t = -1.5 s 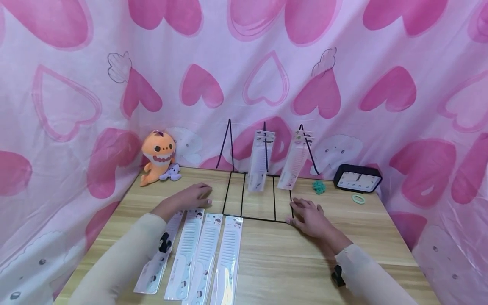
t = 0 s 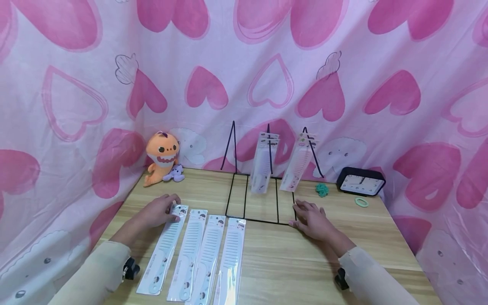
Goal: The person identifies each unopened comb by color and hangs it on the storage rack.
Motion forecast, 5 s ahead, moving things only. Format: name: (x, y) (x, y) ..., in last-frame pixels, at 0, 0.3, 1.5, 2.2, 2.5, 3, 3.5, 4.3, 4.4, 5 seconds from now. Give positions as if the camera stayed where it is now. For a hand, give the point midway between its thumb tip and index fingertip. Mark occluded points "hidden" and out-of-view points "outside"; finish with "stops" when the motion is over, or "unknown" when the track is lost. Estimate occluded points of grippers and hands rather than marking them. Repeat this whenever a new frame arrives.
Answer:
packaged light blue comb: (164, 248) (164, 247) (206, 209) (216, 202) (220, 197) (227, 174) (231, 162) (230, 158) stops
left hand: (179, 214) (179, 209) (213, 178) (217, 170) (219, 165) (224, 146) (226, 135) (226, 131) (225, 130) (202, 162)

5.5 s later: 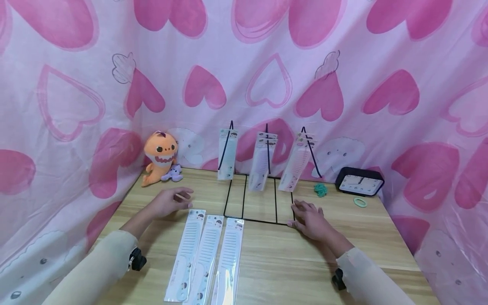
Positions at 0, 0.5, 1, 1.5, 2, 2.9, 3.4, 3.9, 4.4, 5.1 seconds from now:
packaged light blue comb: (186, 253) (186, 253) (184, 254) (183, 252) (187, 239) (209, 213) (213, 206) (218, 198) (225, 176) (226, 167)
left hand: (192, 199) (191, 215) (191, 217) (191, 211) (195, 198) (208, 177) (209, 171) (215, 164) (221, 145) (221, 137)

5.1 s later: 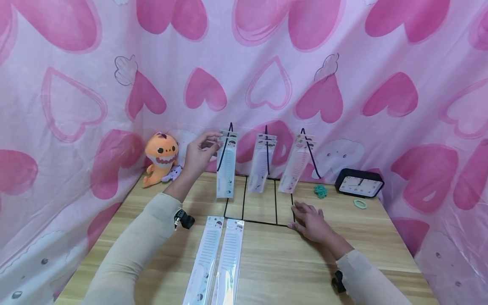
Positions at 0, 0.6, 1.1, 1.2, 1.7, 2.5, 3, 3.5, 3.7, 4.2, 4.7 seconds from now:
packaged light blue comb: (205, 260) (205, 260) (205, 260) (205, 260) (205, 260) (202, 260) (203, 256) (211, 236) (212, 227) (216, 207) (218, 204)
left hand: (222, 138) (214, 142) (202, 176) (200, 184) (206, 215) (210, 223) (212, 212) (218, 194) (214, 186) (210, 172) (212, 169)

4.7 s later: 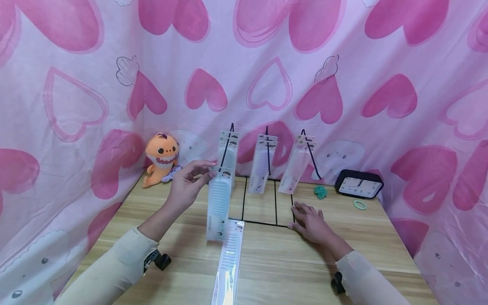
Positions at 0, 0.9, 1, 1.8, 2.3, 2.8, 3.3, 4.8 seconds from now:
packaged light blue comb: (219, 203) (231, 178) (231, 176) (230, 171) (226, 165) stops
left hand: (213, 169) (222, 147) (222, 146) (221, 143) (212, 159) (215, 195) (229, 225) (233, 218)

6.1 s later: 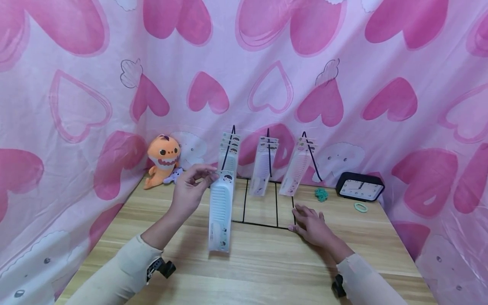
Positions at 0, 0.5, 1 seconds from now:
packaged light blue comb: (221, 212) (221, 208) (224, 200)
left hand: (215, 174) (214, 172) (219, 164)

